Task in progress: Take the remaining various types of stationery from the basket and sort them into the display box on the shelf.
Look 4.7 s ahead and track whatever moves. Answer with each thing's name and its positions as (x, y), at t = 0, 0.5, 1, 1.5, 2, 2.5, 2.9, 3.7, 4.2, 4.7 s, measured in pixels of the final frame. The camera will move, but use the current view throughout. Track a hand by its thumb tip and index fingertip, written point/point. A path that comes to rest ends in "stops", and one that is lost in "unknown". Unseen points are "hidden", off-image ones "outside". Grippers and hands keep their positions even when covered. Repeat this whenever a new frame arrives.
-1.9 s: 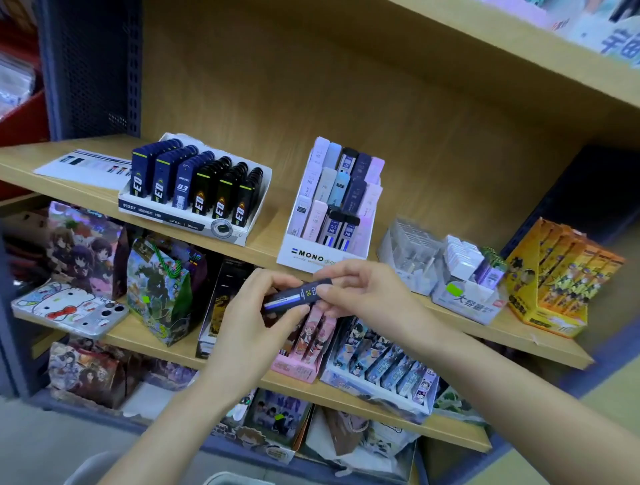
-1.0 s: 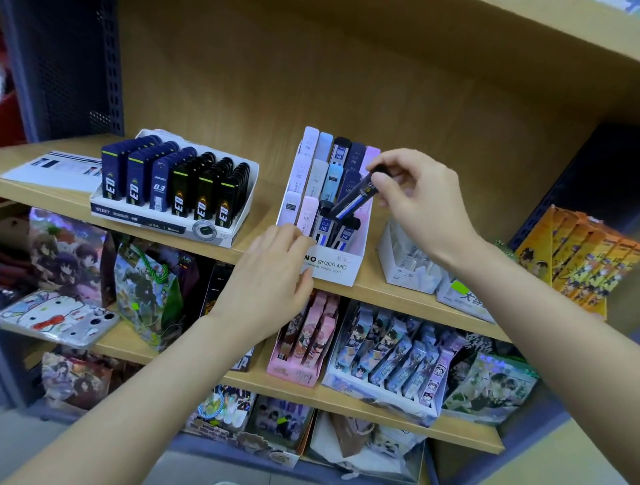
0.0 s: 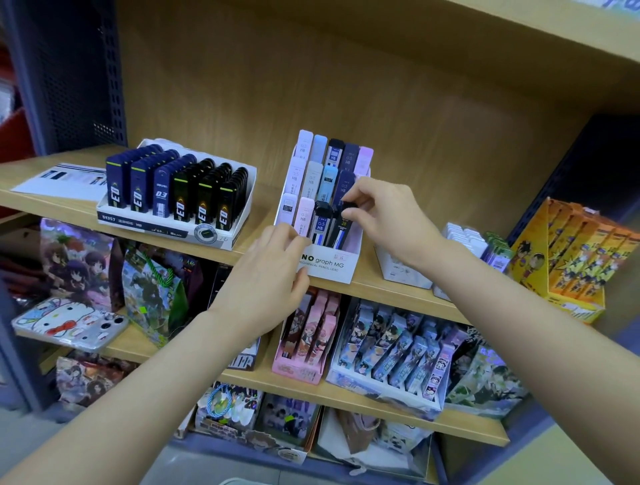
left hand: (307, 261)/(309, 237) (290, 274)/(292, 255) (233, 440)/(233, 430) outside outside outside outside outside stops
right hand: (343, 209)/(343, 202) (353, 226)/(348, 208) (328, 396)/(324, 394) outside outside outside outside outside outside outside

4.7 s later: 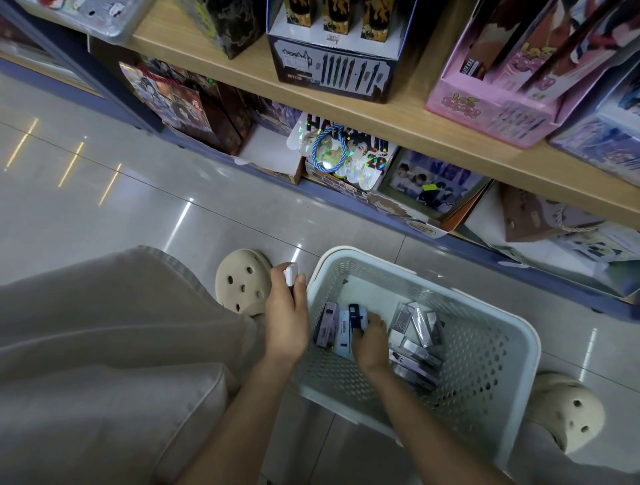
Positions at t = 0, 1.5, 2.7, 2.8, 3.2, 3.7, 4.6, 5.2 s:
navy pencil lead case: (355, 320) (393, 324) hidden hidden hidden hidden hidden hidden
light blue pencil lead case: (364, 321) (399, 308) hidden hidden hidden hidden hidden hidden
light blue pencil lead case: (343, 333) (371, 332) hidden hidden hidden hidden hidden hidden
pair of white-capped lead cases: (291, 279) (340, 308) hidden hidden hidden hidden hidden hidden
left hand: (298, 271)/(299, 274) (383, 293)/(382, 300) unknown
right hand: (358, 332)/(358, 318) (368, 319)/(357, 290) unknown

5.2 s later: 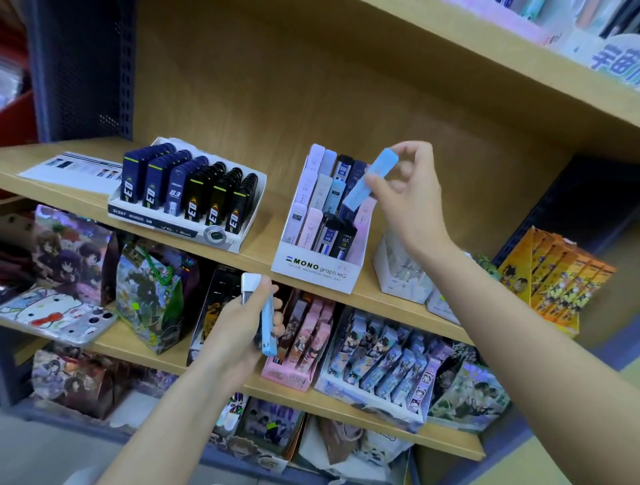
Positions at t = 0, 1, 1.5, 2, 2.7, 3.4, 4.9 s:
light blue pencil lead case: (370, 179) (335, 191) (326, 190) (326, 190) hidden hidden hidden
light blue pencil lead case: (268, 320) (260, 298) (271, 267) (362, 178) (335, 197) stops
pair of white-capped lead cases: (251, 293) (224, 287) (222, 278) (238, 285) (254, 281) (321, 328) (464, 280)
left hand: (269, 273)/(282, 286) (244, 262)/(247, 277) (236, 248)/(241, 248) (241, 248)/(252, 281) (256, 253)/(265, 267) (326, 311)/(329, 321) (453, 281)/(470, 264)
right hand: (370, 173)/(388, 157) (337, 179)/(345, 175) (292, 203)/(294, 212) (375, 169)/(365, 170) (335, 188)/(336, 180) (321, 317)/(315, 301) (469, 281)/(461, 275)

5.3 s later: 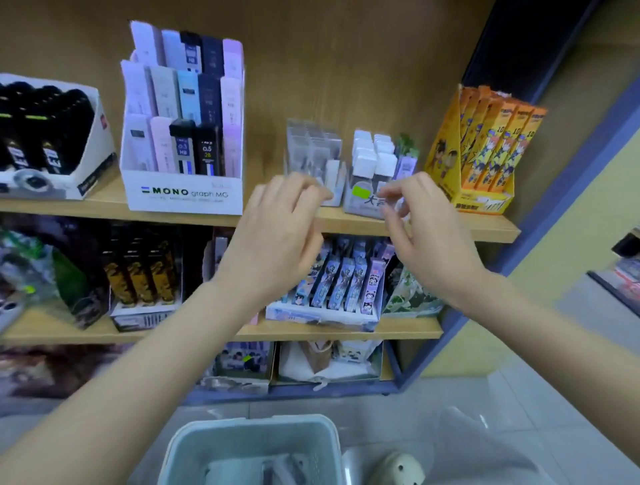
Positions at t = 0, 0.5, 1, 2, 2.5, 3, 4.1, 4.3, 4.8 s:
bunch of purple and clear lead cases: hidden outside outside (226, 476) (209, 480) (197, 476) outside outside outside
left hand: (308, 217)/(317, 196) (159, 468)/(149, 449) (166, 478)/(171, 466) (208, 453)/(228, 452) (215, 475)/(224, 484) (205, 470)/(214, 477) (215, 483)/(226, 480) outside (206, 475)/(206, 474)
right hand: (383, 203)/(380, 192) (276, 474)/(267, 453) outside/(289, 473) (214, 465)/(208, 474) (267, 484)/(266, 477) outside outside/(215, 478) outside outside

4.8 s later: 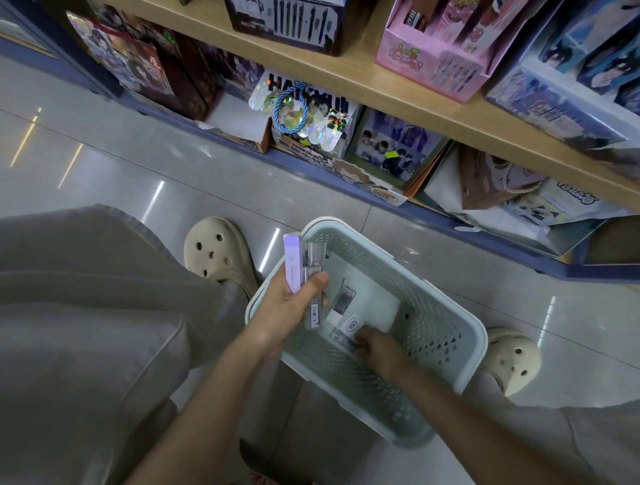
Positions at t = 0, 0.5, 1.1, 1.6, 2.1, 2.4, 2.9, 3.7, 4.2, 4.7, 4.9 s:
lavender pencil lead case: (297, 280) (297, 280) (297, 280) (294, 284) (300, 286) (314, 280) hidden hidden hidden hidden hidden
bunch of purple and clear lead cases: (304, 277) (268, 249) (243, 247) (242, 251) (247, 258) (258, 265) (295, 271) hidden hidden hidden hidden
small bunch of clear lead cases: (345, 332) (348, 308) (341, 295) (321, 283) (339, 284) (382, 266) (625, 415) hidden hidden hidden hidden
left hand: (324, 271)/(324, 269) (288, 240)/(290, 243) (264, 237)/(262, 237) (262, 242)/(260, 239) (274, 250)/(274, 253) (292, 260)/(296, 262) (356, 275)/(355, 284) unknown
right hand: (358, 351)/(354, 350) (353, 305)/(347, 317) (332, 292)/(341, 293) (294, 281)/(303, 289) (311, 284)/(318, 293) (336, 251)/(350, 268) (487, 300)/(527, 356) unknown

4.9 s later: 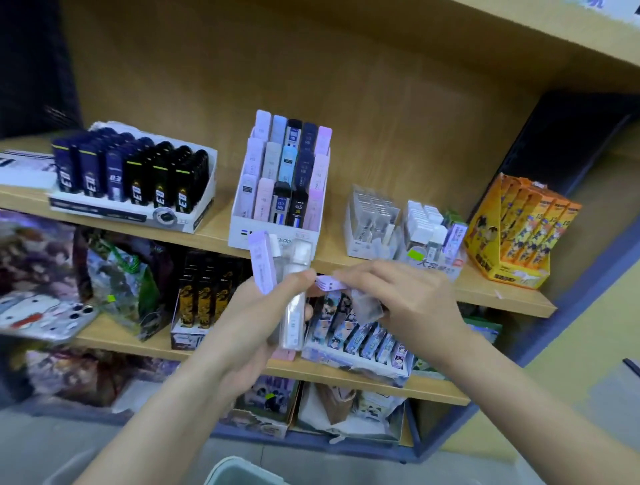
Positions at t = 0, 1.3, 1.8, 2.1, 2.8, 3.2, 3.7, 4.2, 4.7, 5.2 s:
lavender pencil lead case: (331, 284) (248, 171) (209, 247) (217, 250) (255, 174) (243, 194) stops
bunch of purple and clear lead cases: (281, 280) (165, 284) (154, 234) (157, 233) (125, 251) (139, 252) (181, 265) (285, 274) (313, 273) (322, 278)
small bunch of clear lead cases: (366, 304) (263, 167) (238, 216) (249, 218) (272, 144) (249, 167) (277, 168) (368, 245) (432, 196) (412, 195)
left hand: (327, 268)/(322, 269) (201, 273)/(201, 275) (195, 228)/(186, 212) (199, 238)/(184, 219) (170, 237)/(157, 229) (180, 243)/(169, 231) (219, 259)/(212, 247) (316, 258)/(322, 256) (344, 262)/(341, 262) (352, 271)/(358, 280)
right hand: (379, 273)/(338, 274) (249, 168)/(252, 165) (208, 250)/(212, 237) (211, 254)/(222, 243) (249, 158)/(271, 155) (232, 185)/(249, 173) (238, 173)/(250, 176) (337, 229)/(341, 245) (413, 187)/(420, 192) (391, 200)/(401, 197)

